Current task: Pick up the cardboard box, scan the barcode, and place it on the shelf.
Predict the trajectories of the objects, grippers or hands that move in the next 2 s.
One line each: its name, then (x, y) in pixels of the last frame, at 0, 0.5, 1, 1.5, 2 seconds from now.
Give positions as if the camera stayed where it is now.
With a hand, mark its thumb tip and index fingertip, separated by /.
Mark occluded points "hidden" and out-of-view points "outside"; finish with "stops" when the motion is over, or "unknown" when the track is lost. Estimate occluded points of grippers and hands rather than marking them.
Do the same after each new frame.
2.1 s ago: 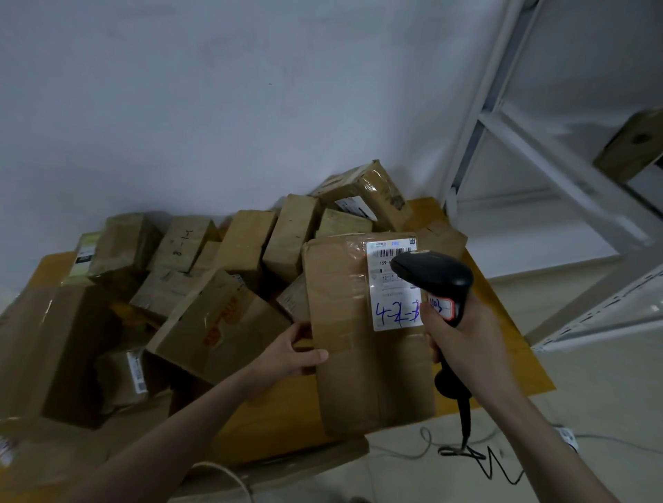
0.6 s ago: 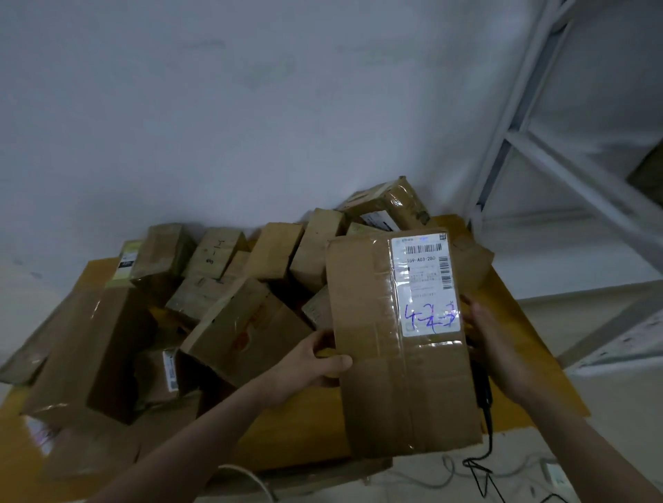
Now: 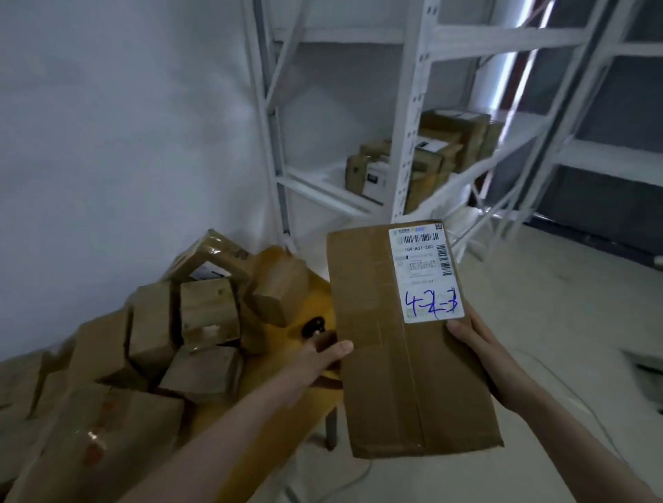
large cardboard box marked 4-2-3: (408, 337) (594, 262) (647, 223) (606, 165) (577, 144)
left hand: (356, 337)/(353, 332) (524, 242)/(519, 257) (582, 205)/(584, 223) (560, 152)/(562, 174) (541, 137)/(546, 154)
right hand: (449, 319)/(442, 285) (642, 243)/(627, 230) outside (643, 149)/(627, 158) (599, 122)/(587, 133)

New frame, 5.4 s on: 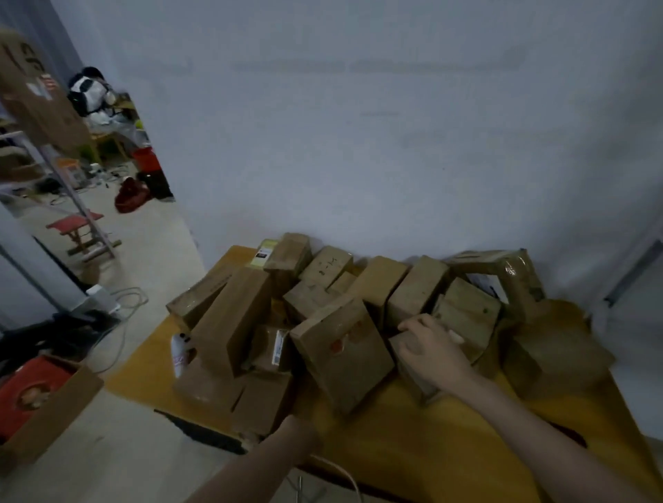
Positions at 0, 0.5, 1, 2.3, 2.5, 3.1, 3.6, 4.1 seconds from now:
worn cardboard box with 070 label: (499, 280) (499, 280) (499, 280) (491, 269) (500, 270) (538, 274) (540, 367) (590, 415)
right hand: (397, 337)/(394, 321) (374, 333)/(378, 329) (416, 353)/(431, 335) (502, 279)/(525, 247) (512, 273)/(535, 249) (591, 295)/(626, 296) (589, 428)/(606, 423) outside/(662, 469)

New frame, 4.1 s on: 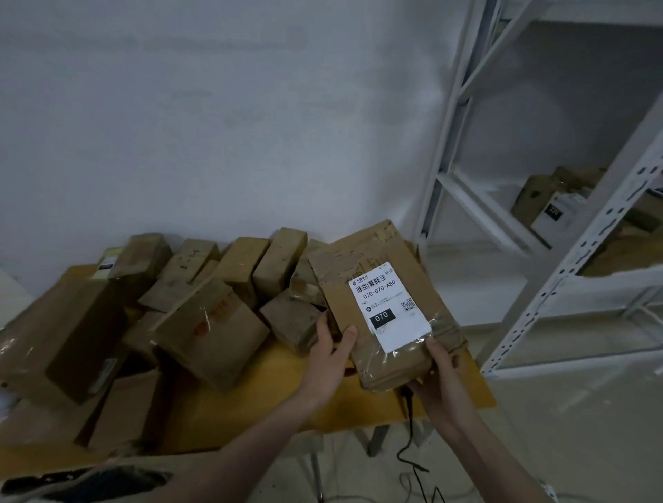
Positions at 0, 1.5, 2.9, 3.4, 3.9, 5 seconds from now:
black barcode scanner: hidden (410, 365) (412, 331) (438, 355) (427, 362) hidden
worn cardboard box with 070 label: (385, 306) (354, 324) (363, 324) (361, 321) (366, 317) (392, 277)
left hand: (354, 326)/(335, 305) (332, 347)/(303, 328) (340, 345)/(315, 317) (335, 341)/(315, 317) (342, 336)/(320, 314) (357, 281)/(358, 257)
right hand: (423, 341)/(427, 323) (396, 364)/(398, 366) (401, 354)/(401, 343) (429, 360)/(431, 362) (418, 366)/(420, 374) (429, 277)/(451, 264)

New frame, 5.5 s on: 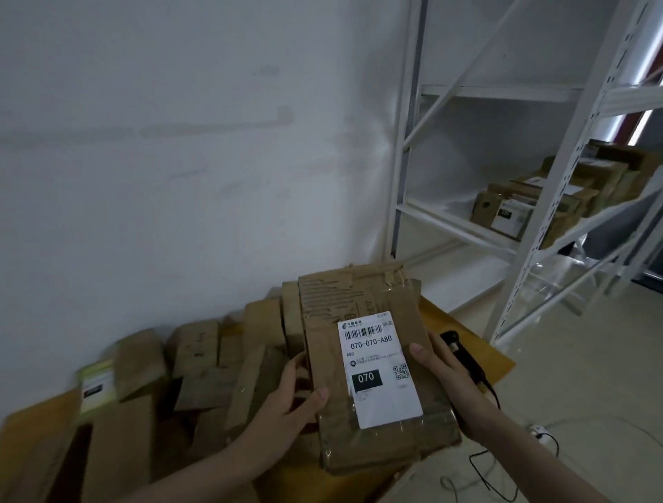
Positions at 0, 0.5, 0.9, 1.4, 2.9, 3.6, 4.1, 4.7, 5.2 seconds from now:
worn cardboard box with 070 label: (375, 365) outside hidden outside outside outside outside outside hidden
left hand: (328, 381)/(313, 345) outside outside outside outside outside (660, 161)/(636, 152) (662, 170)/(647, 161) outside
right hand: (404, 346)/(409, 325) outside unknown

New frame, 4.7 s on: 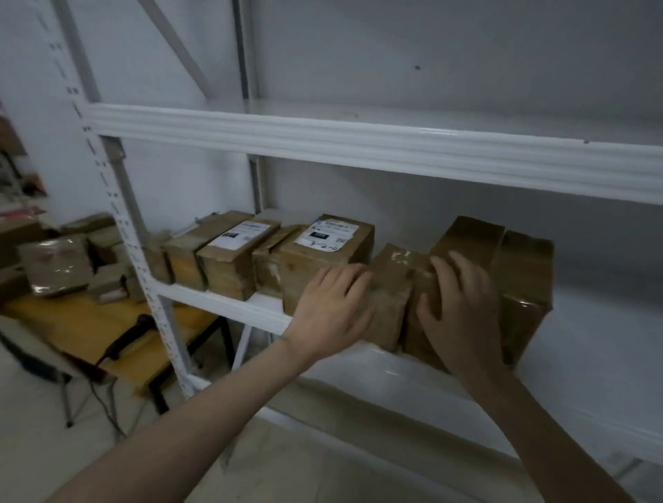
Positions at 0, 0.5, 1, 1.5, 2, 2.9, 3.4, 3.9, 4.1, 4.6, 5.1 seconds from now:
black barcode scanner: (128, 337) (128, 337) (128, 337) (128, 337) (128, 337) (128, 337) (128, 337) (128, 337) (128, 337) (133, 335) (90, 283)
small cardboard box marked 4-1-: (182, 285) (182, 285) (182, 285) (182, 285) (182, 285) (148, 266) (90, 251) (84, 257) (90, 262) (78, 269) (81, 269)
left hand: (373, 305)/(368, 276) (10, 353)/(23, 315) outside outside (111, 268)/(121, 260) (131, 244)/(145, 245) (75, 232)/(91, 239) (49, 248)/(76, 251) (53, 256)/(84, 255) (41, 266)/(71, 266) (46, 267)/(79, 266)
right hand: (424, 301)/(435, 267) (78, 336)/(92, 298) outside (37, 285)/(59, 264) (127, 281)/(146, 268) (137, 270)/(146, 253) (83, 260)/(72, 234) (82, 269)/(70, 243) (124, 309)/(148, 277) (117, 332)/(127, 337) (81, 286)/(76, 284)

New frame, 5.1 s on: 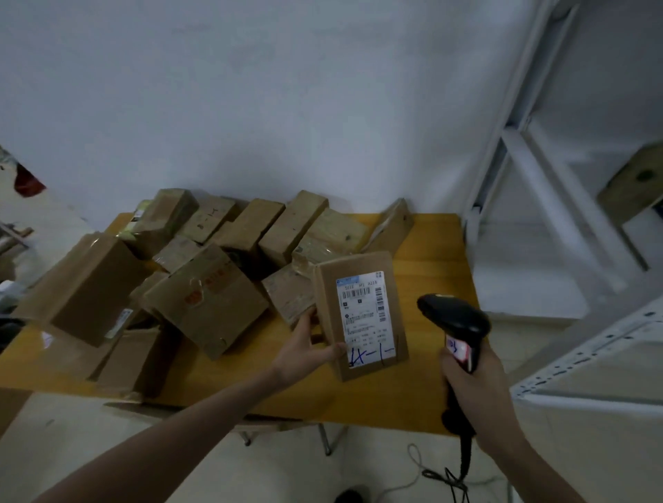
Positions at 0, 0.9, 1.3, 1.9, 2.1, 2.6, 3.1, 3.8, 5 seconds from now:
black barcode scanner: (460, 347) (477, 357) (447, 353) (454, 395) (454, 395) (454, 395) hidden hidden hidden
small cardboard box marked 4-1-: (359, 314) (383, 313) (362, 315) (413, 324) (487, 357) outside hidden hidden outside
left hand: (355, 344)/(323, 303) (371, 345)/(346, 300) (351, 344)/(327, 303) (388, 355)/(374, 305) (446, 377)/(441, 327) outside unknown
right hand: (440, 358)/(445, 360) (457, 362)/(462, 362) (437, 351)/(439, 355) (458, 332)/(463, 306) (521, 398)/(554, 347) unknown

